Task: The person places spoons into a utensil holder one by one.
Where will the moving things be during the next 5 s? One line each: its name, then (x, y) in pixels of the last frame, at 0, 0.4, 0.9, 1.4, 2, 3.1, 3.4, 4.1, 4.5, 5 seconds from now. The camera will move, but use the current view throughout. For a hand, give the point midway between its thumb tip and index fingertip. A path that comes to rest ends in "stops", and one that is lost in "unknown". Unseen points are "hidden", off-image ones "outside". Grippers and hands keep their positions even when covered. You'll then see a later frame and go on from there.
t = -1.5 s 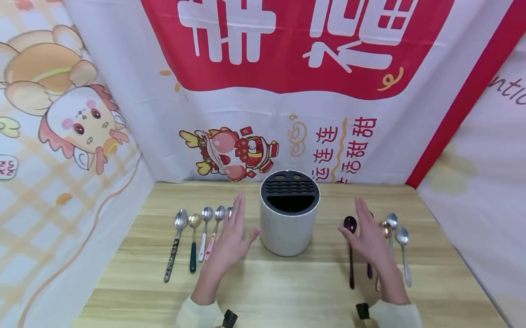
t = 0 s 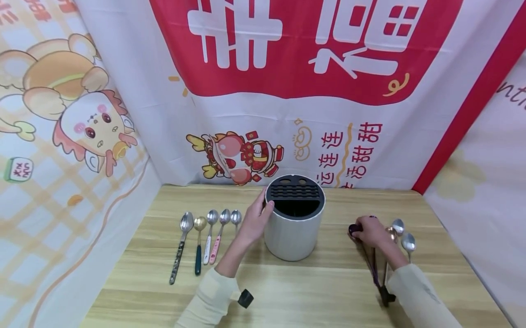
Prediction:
dark maroon long-handled spoon: (366, 257) (368, 259) (367, 255) (370, 245) (370, 231) (365, 196) (359, 188) (344, 166) (336, 167) (326, 179)
right hand: (350, 233) (357, 229) (360, 225) (362, 215) (369, 200) (377, 163) (370, 153) (356, 133) (347, 133) (332, 151)

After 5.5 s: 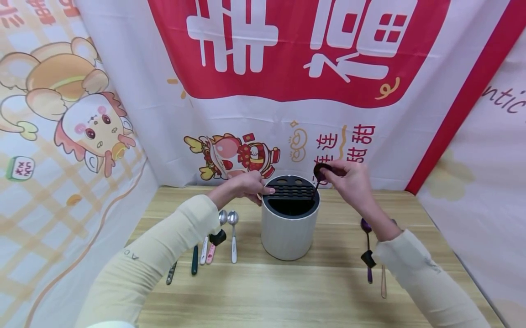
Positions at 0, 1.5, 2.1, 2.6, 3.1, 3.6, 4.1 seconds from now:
right hand: (318, 168) (320, 177) (353, 184) (363, 204) (361, 218) (361, 221) (364, 211)

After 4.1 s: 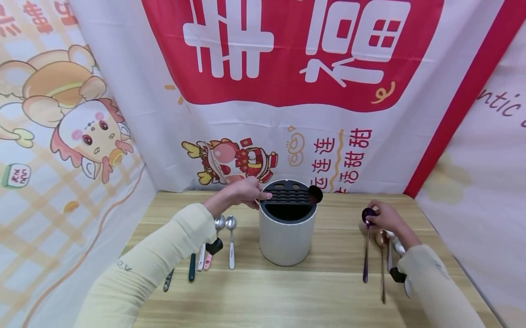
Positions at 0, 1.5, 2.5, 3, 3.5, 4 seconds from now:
purple long-handled spoon: (367, 243) (367, 216) (357, 197) (345, 189) (331, 176) (314, 185)
right hand: (362, 215) (372, 189) (366, 166) (358, 155) (338, 147) (314, 162)

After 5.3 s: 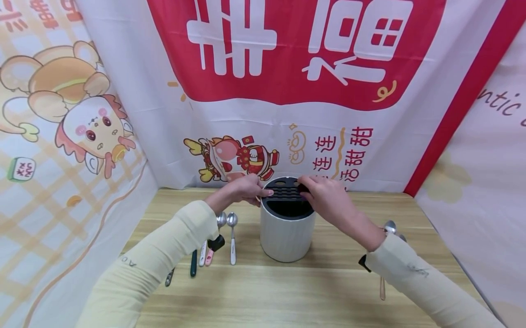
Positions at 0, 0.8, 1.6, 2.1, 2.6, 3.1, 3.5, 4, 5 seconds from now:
purple long-handled spoon: (305, 192) (316, 194) stops
rose-gold long-handled spoon: (382, 285) (382, 285) (382, 285) (382, 285) (382, 285) (384, 255) (385, 256) (386, 257) hidden
right hand: (295, 189) (332, 170) (365, 192) (376, 214) (378, 230) (378, 234) (377, 232) (375, 227) (376, 212)

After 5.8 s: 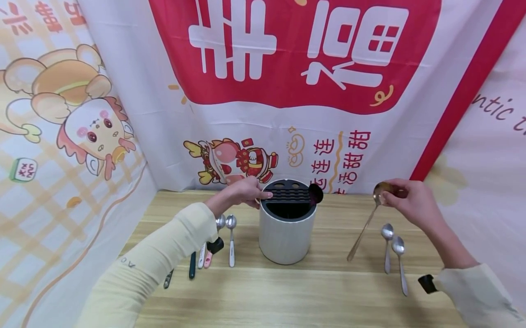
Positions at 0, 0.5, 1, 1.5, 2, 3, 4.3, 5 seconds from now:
rose-gold long-handled spoon: (367, 222) (363, 210) (355, 198) (341, 187) (327, 179) (308, 194) (316, 197) (316, 197)
right hand: (377, 191) (374, 177) (368, 164) (357, 149) (341, 143) (305, 176) (343, 173) (374, 193)

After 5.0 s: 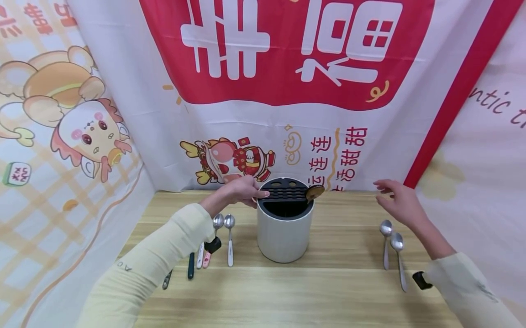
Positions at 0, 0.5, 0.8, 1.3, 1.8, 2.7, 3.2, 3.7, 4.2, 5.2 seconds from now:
silver spoon: (399, 260) (399, 260) (399, 260) (399, 260) (400, 258) (388, 241) (378, 230) (365, 221) (350, 213) (312, 190)
right hand: (371, 190) (385, 215) (390, 228) (390, 239) (394, 236) (387, 219) (381, 204) (372, 193) (363, 183) (338, 163)

